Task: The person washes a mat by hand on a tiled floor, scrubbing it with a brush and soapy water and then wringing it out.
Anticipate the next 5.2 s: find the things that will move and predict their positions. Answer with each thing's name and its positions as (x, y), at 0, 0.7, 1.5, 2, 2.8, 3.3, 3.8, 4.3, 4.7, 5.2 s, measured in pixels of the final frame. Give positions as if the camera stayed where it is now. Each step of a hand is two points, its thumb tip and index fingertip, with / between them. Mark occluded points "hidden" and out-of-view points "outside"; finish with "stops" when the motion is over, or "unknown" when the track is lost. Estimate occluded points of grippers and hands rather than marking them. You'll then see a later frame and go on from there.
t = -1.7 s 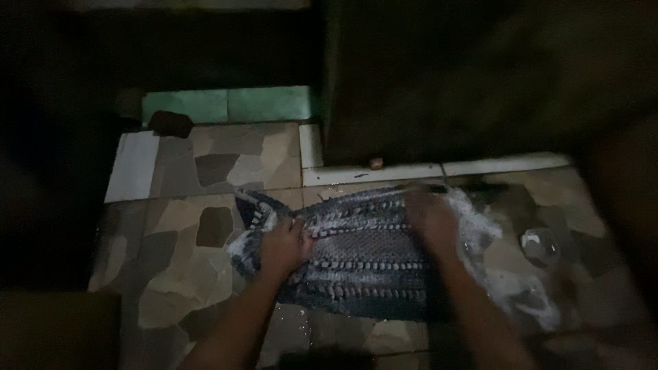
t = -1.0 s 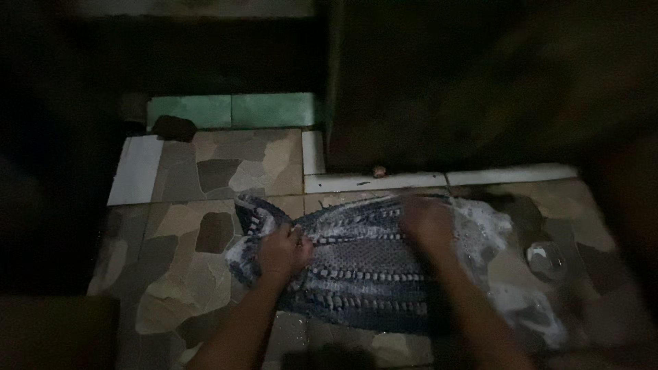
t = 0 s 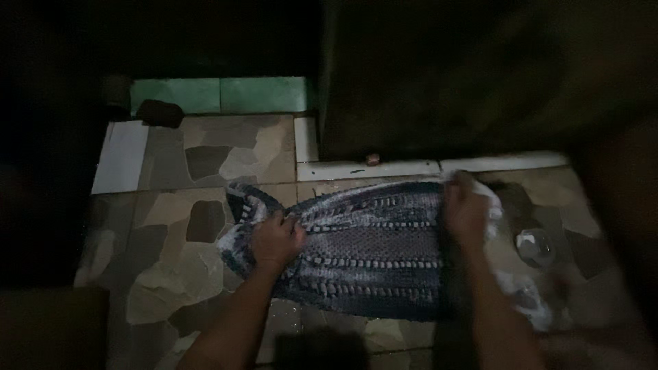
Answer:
striped woven mat: (347, 250) (347, 249) (351, 236) (344, 242) stops
brown scrub brush: (461, 193) (440, 223) (347, 255) (466, 268) (405, 271) (486, 289) (352, 259) (337, 273) (489, 303) (368, 224)
left hand: (298, 227)/(293, 219) (298, 222)/(293, 217) (299, 218)/(293, 212) (290, 212)/(285, 211) stops
right hand: (450, 189)/(453, 179) (423, 219)/(430, 209) (348, 253)/(350, 243) (445, 256)/(463, 250) (400, 259)/(404, 270) (462, 281)/(477, 277) (343, 269)/(342, 252) (363, 276)/(371, 270) (466, 290)/(486, 298) (362, 222)/(362, 212)

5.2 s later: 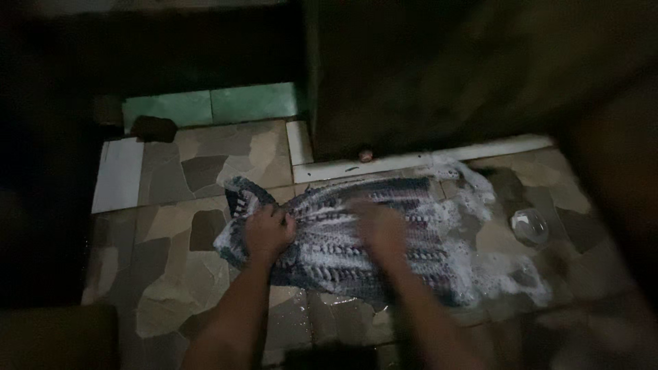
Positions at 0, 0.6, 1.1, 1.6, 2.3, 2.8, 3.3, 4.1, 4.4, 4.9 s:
striped woven mat: (344, 238) (354, 241) (347, 241) (342, 243) (336, 247) (337, 251) (351, 182) (336, 248) (340, 252) (334, 277)
brown scrub brush: (365, 216) (319, 224) (489, 239) (492, 264) stops
left hand: (288, 216)/(282, 215) (287, 215)/(281, 211) (290, 216)/(283, 213) (274, 216)/(251, 195) (253, 242)/(260, 198) (256, 256)/(254, 227) (245, 206)/(255, 184) (244, 277)/(240, 269) (256, 281)/(267, 267) (273, 326)/(266, 313)
right hand: (359, 216)/(358, 207) (320, 238)/(325, 224) (478, 240)/(489, 226) (422, 209)/(428, 194) (405, 239)/(413, 217) (418, 238)/(415, 223) (460, 190)/(452, 177) (442, 281)/(430, 264) (424, 276)/(418, 265) (430, 297)/(428, 294)

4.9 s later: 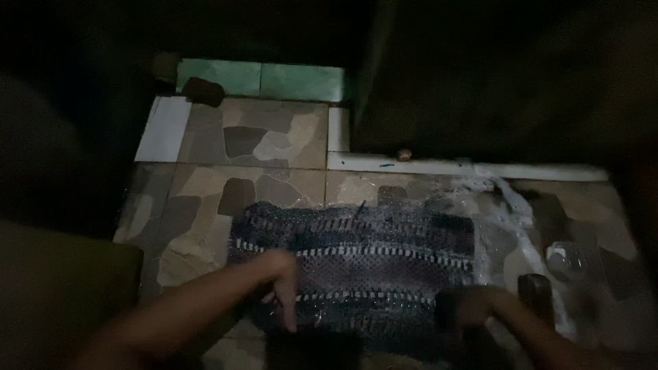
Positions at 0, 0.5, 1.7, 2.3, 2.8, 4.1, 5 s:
striped woven mat: (355, 275) (355, 277) (354, 247) (351, 245) (356, 246) (351, 244) (357, 246)
brown scrub brush: (536, 298) (536, 298) (536, 298) (536, 298) (549, 310) (424, 239) (506, 234)
left hand: (286, 310)/(281, 296) (263, 218)/(262, 205) (285, 188)/(275, 173) (306, 206)/(283, 172) (308, 223)/(304, 209) (299, 197)/(291, 175) (300, 194)/(289, 185)
right hand: (451, 319)/(449, 315) (453, 237)/(461, 223) (284, 281)/(294, 249) (375, 246)/(376, 245) (532, 290)/(555, 300) (401, 242)/(406, 241) (478, 233)/(489, 222)

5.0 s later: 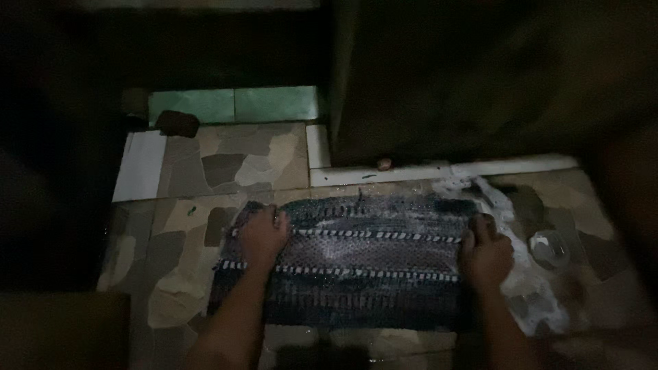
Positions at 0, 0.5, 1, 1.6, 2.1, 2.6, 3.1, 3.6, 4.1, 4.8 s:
striped woven mat: (344, 259) (339, 259) (339, 262) (337, 262) (344, 263) (351, 263) (353, 263) (354, 257) (358, 261) (356, 266)
brown scrub brush: (481, 232) (355, 216) (334, 220) (439, 254) (472, 297) (320, 293) (318, 291) (506, 310) (445, 323) (419, 267)
left hand: (282, 213)/(271, 205) (276, 219)/(270, 214) (279, 220)/(273, 217) (275, 220)/(268, 221) (276, 213)/(266, 214) (302, 243)/(285, 216) (320, 264)/(302, 235) (309, 254)/(310, 234) (312, 255)/(311, 236) (309, 262)/(300, 258)
right hand: (459, 232)/(467, 220) (351, 214)/(354, 208) (337, 230)/(336, 236) (421, 241)/(416, 241) (451, 291)/(461, 278) (320, 301)/(323, 278) (325, 295)/(332, 284) (469, 297)/(482, 279) (386, 298)/(390, 286) (410, 264)/(409, 270)

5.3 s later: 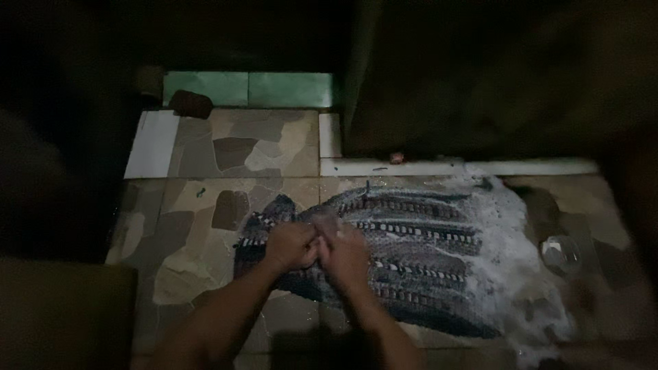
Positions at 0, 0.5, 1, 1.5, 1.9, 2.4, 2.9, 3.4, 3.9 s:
brown scrub brush: (328, 232) (443, 224) (474, 213) (360, 210) (473, 204) (498, 226) (367, 240) (404, 260) (530, 325)
left hand: (316, 244)/(309, 240) (316, 248)/(307, 242) (314, 239)/(312, 210) (318, 241)/(311, 212) (316, 240)/(309, 215) (317, 237)/(310, 211) (318, 227)/(310, 209) stops
right hand: (332, 241)/(332, 221) (422, 218)/(434, 203) (458, 218)/(459, 203) (362, 219)/(356, 202) (457, 199)/(459, 199) (475, 231)/(485, 214) (365, 240)/(366, 245) (401, 261)/(407, 264) (501, 317)/(519, 308)

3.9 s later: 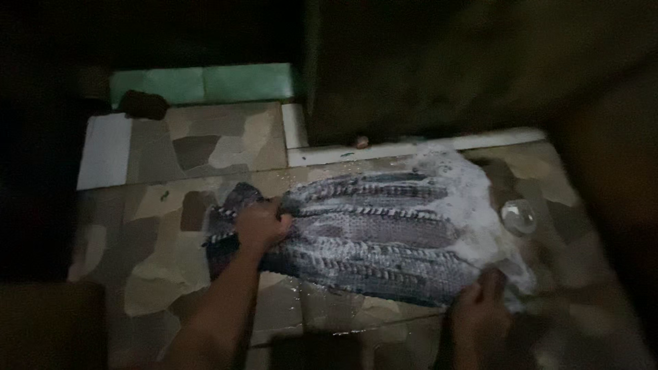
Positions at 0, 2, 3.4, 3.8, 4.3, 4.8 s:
brown scrub brush: (490, 286) (413, 231) (434, 188) (379, 198) hidden hidden
left hand: (286, 218)/(277, 198) (280, 217)/(272, 197) (281, 218)/(274, 202) (280, 217)/(274, 201) (285, 227)/(275, 198) (290, 237)/(297, 221)
right hand: (466, 282)/(480, 272) (397, 232)/(409, 212) (422, 189)/(429, 177) (372, 197)/(382, 191) (277, 294)/(278, 293) (390, 230)/(403, 209)

